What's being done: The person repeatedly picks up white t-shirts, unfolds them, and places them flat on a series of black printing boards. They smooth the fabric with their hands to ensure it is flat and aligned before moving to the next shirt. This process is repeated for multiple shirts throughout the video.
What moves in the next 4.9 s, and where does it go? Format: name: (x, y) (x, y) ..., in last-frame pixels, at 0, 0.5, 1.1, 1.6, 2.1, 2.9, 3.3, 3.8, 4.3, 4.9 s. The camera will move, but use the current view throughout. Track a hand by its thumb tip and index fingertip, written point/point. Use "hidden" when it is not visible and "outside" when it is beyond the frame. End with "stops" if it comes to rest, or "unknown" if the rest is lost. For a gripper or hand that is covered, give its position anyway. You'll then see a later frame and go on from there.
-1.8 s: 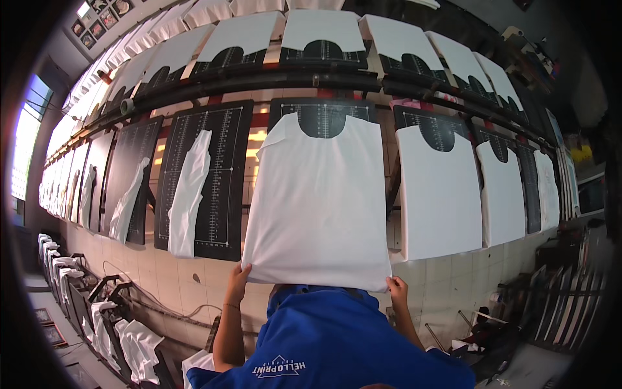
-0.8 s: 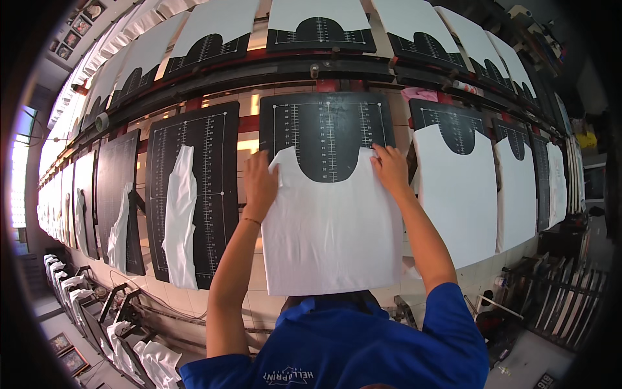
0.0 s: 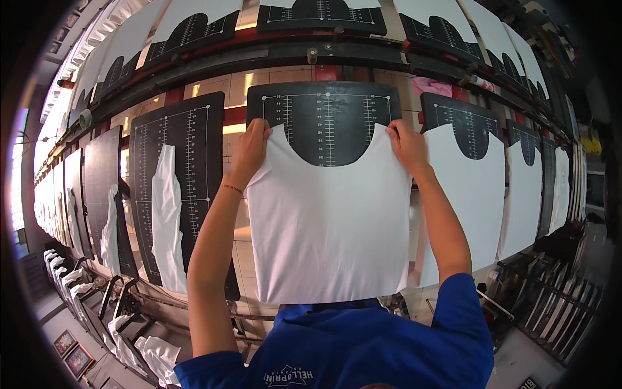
white t-shirt: (328, 226) (327, 218) (324, 219) (333, 225) (329, 224) (329, 226) (323, 227) (322, 219) (328, 213) (327, 222)
left hand: (270, 129)/(264, 129) (273, 121)/(267, 120) (233, 142)/(223, 133) (245, 223)/(246, 220) (247, 234)/(239, 225) (248, 279)/(248, 286) (251, 277)/(251, 282) (258, 294)/(256, 293) (261, 304)/(256, 299) (222, 314)/(220, 311)
right hand: (390, 129)/(393, 128) (382, 119)/(387, 118) (406, 177)/(397, 176) (414, 223)/(413, 223) (410, 230)/(408, 224) (410, 274)/(415, 280) (346, 258)/(341, 237) (300, 245)/(278, 221) (296, 315)/(270, 299) (360, 287)/(356, 262)

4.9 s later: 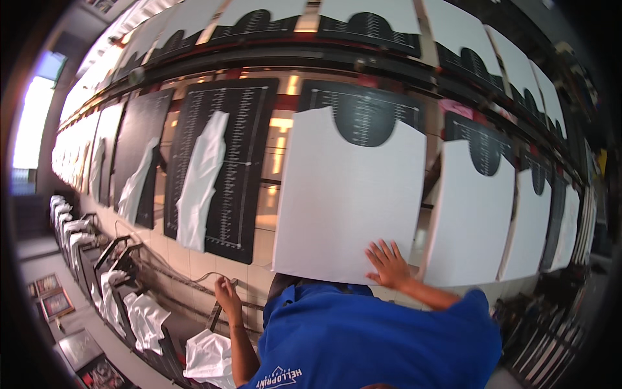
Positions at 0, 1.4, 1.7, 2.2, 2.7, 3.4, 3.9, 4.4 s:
white t-shirt: (200, 183) (194, 209) (170, 198) (138, 215) (125, 144) (218, 187) (228, 199) (214, 196)
left hand: (227, 280)/(225, 277) (153, 190)/(166, 187) (148, 208)/(164, 193) (87, 178)/(99, 170) (74, 137)/(81, 121) (168, 227)/(170, 227) (171, 245)/(170, 246) (194, 129)/(193, 119)
right hand: (366, 275)/(368, 251) (232, 224)/(234, 214) (188, 265)/(199, 234) (168, 214)/(174, 193) (145, 187)/(162, 143) (275, 270)/(279, 266) (276, 293)/(284, 297) (256, 135)/(260, 119)

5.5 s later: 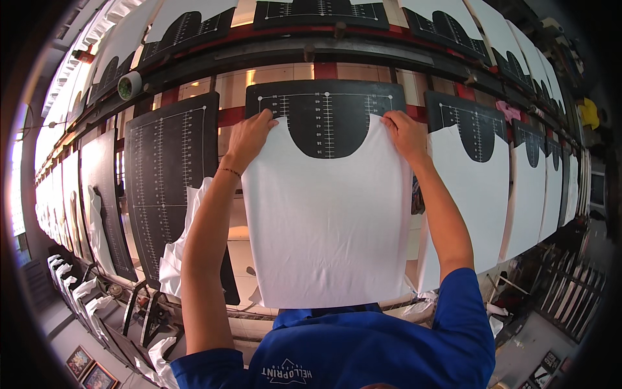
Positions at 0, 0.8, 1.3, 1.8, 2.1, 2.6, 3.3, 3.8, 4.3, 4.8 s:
white t-shirt: (328, 222) (331, 222) (331, 224) (329, 224) (327, 231) (329, 232) (325, 229) (316, 237) stops
white t-shirt: (181, 248) (181, 248) (181, 248) (181, 248) (181, 248) (181, 248) (181, 248) (170, 266) (181, 238) (133, 271)
left hand: (276, 120)/(264, 123) (249, 236)/(267, 234) (251, 262)/(267, 260) (250, 288)/(258, 292) (274, 322)/(281, 326) (274, 319)/(280, 319) (178, 291)/(169, 286) (155, 266)/(154, 263) (110, 214)/(108, 200) (150, 305)/(143, 297)
right hand: (384, 118)/(389, 118) (405, 238)/(396, 238) (403, 262)/(395, 258) (317, 196)/(321, 168) (288, 237)/(271, 211) (327, 303)/(304, 290) (351, 284)/(361, 258) (206, 278)/(211, 278) (227, 257)/(233, 256) (144, 299)/(148, 298)

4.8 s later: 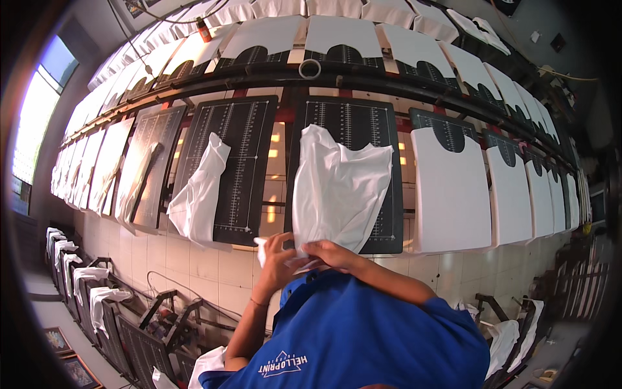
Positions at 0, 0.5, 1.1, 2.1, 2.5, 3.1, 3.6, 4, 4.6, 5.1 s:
white t-shirt: (335, 194) (339, 115) (336, 152) (339, 207) (341, 206) (341, 204) (342, 205) (341, 198) (340, 184) (342, 187)
left hand: (302, 260)/(294, 249) (253, 118)/(251, 111) (255, 219)/(257, 210) (266, 275)/(269, 281) (275, 244)/(274, 243) (246, 181)/(246, 176) (319, 145)/(319, 140) (309, 136)/(303, 136) (311, 116)/(303, 116) (309, 120)/(301, 117)
right hand: (309, 245)/(303, 251) (444, 62)/(432, 62) (432, 181)/(425, 179) (403, 271)/(402, 272) (401, 245)/(404, 249) (383, 168)/(384, 166) (386, 153)/(386, 147) (385, 140)/(387, 140) (381, 121)/(383, 121) (385, 122)/(390, 120)

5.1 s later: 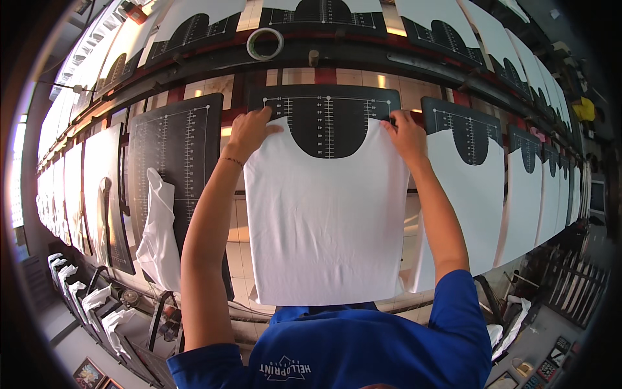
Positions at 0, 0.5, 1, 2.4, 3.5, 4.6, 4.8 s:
white t-shirt: (326, 222) (327, 222) (326, 227) (321, 231) (318, 236) (175, 303) (175, 303)
white t-shirt: (157, 231) (157, 231) (157, 231) (157, 231) (157, 231) (158, 249) (166, 233)
left hand: (273, 126)/(262, 122) (244, 217)/(259, 217) (251, 278)/(257, 280) (248, 267)/(266, 263) (232, 326)/(236, 330) (91, 228)/(97, 226) (119, 230)/(124, 224)
right hand: (388, 121)/(396, 117) (407, 229)/(395, 227) (401, 272)/(388, 266) (308, 232)/(306, 209) (366, 168)/(369, 138) (202, 256)/(207, 253) (183, 250)/(199, 248)

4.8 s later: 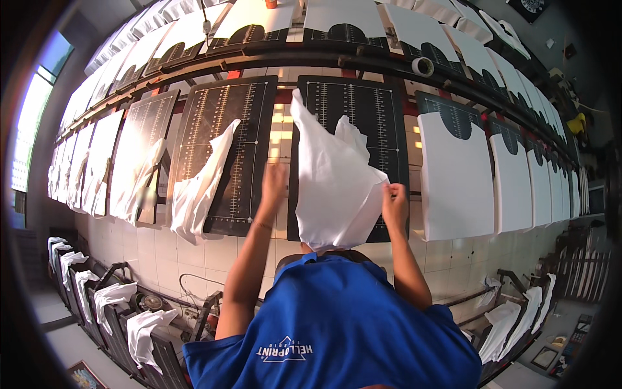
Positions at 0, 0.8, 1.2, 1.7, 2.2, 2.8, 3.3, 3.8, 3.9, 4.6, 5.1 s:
white t-shirt: (335, 185) (338, 186) (340, 193) (369, 110) (360, 166) (350, 199) (354, 191) (355, 185) (355, 181) (354, 176) (352, 183)
left hand: (291, 164)/(288, 163) (315, 237)/(319, 238) (261, 229)/(268, 222) (251, 33)/(265, 31) (270, 177)/(273, 176) (273, 264)/(269, 265) (328, 125)/(329, 114) (322, 117)/(317, 116) (323, 110)/(317, 109) (325, 101)/(317, 100) (291, 150)/(293, 154)
right hand: (388, 187)/(395, 191) (386, 186)/(388, 194) (434, 203)/(426, 198) (495, 90)/(487, 83) (454, 184)/(448, 179) (418, 265)/(417, 266) (400, 135)/(402, 126) (404, 129)/(402, 126) (404, 122)/(404, 121) (395, 111)/(400, 112) (418, 175)/(412, 182)

